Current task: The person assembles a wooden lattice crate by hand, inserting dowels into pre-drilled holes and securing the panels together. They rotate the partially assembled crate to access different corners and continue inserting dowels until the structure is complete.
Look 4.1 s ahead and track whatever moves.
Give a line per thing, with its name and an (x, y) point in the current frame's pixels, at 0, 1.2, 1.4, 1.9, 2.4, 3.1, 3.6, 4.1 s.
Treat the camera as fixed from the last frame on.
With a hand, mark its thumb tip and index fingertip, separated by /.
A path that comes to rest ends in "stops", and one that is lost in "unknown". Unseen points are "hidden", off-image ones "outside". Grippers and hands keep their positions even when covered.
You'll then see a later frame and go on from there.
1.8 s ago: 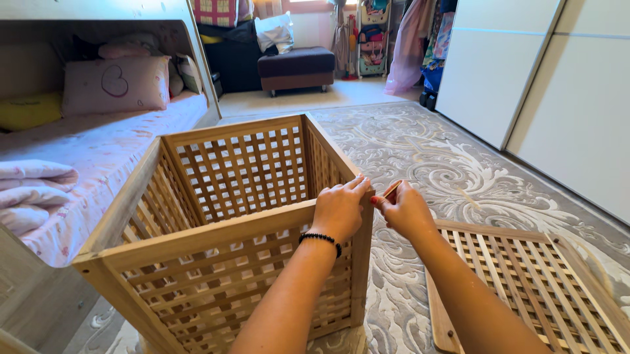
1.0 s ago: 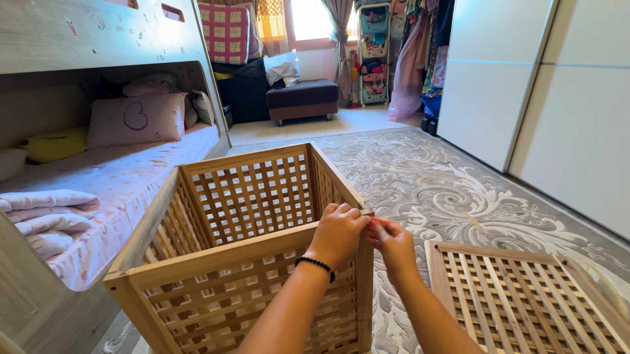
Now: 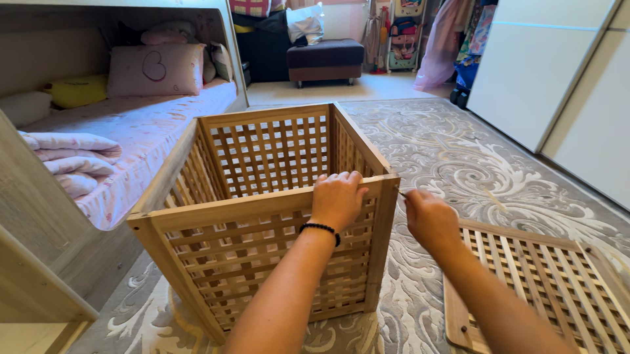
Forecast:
metal hex key: (403, 195) (380, 184) (381, 182) (392, 190) (402, 197) (390, 179) (399, 196) (403, 195)
left hand: (367, 189)/(357, 184) (362, 190)/(355, 183) (364, 190)/(355, 183) (364, 191)/(356, 184) (311, 210)/(289, 201) (355, 196)/(370, 150) (367, 201)/(393, 159) (333, 199)/(307, 195)
right hand: (411, 202)/(413, 200) (386, 192)/(387, 184) (391, 180)/(397, 189) (397, 199)/(402, 195) (408, 195)/(403, 204) (394, 184)/(389, 179) (389, 194)/(389, 196) (408, 208)/(400, 219)

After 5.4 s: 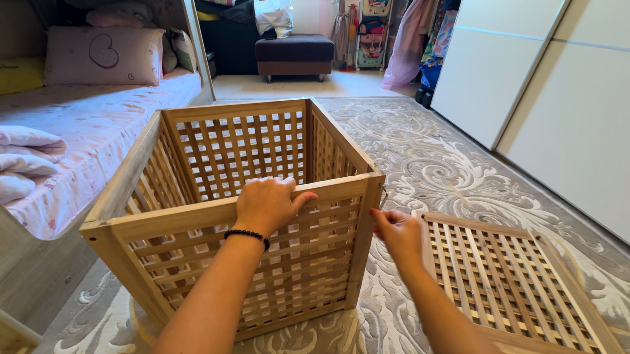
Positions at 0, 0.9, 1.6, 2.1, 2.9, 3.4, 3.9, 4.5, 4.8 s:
right hand: (376, 211)/(376, 220) (382, 227)/(380, 220) (393, 207)/(386, 200) (374, 213)/(366, 197) (384, 221)/(380, 216) (373, 224)/(361, 211) (371, 219)/(367, 208) (399, 201)/(394, 194) (381, 215)/(376, 216)

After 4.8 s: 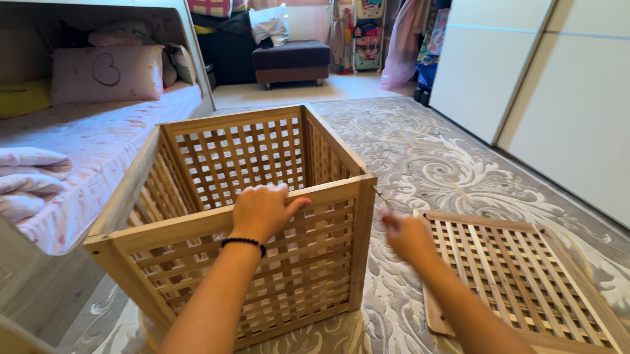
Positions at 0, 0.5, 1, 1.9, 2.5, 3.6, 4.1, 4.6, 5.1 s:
wooden lattice crate: (244, 219) (246, 213) (246, 213) (246, 213) (264, 222) (293, 201) (303, 196) (270, 199) (264, 200)
metal hex key: (381, 198) (366, 199) (374, 196) (381, 214) hidden hidden hidden hidden hidden
long silver screw: hidden hidden hidden hidden outside (357, 338) (345, 333) hidden hidden
left hand: (310, 199)/(279, 205) (353, 195)/(356, 202) (367, 185)/(373, 196) (377, 215)/(388, 210) (346, 212)/(347, 201) (367, 203)/(350, 184) (369, 201)/(353, 183) (375, 194)/(368, 182) (381, 200)/(370, 185)
right hand: (380, 216)/(375, 218) (367, 205)/(364, 198) (373, 211)/(376, 205) (382, 209)/(377, 227) outside (355, 337)/(358, 342) (350, 326)/(348, 326) (360, 322)/(360, 325) (350, 328)/(352, 331)

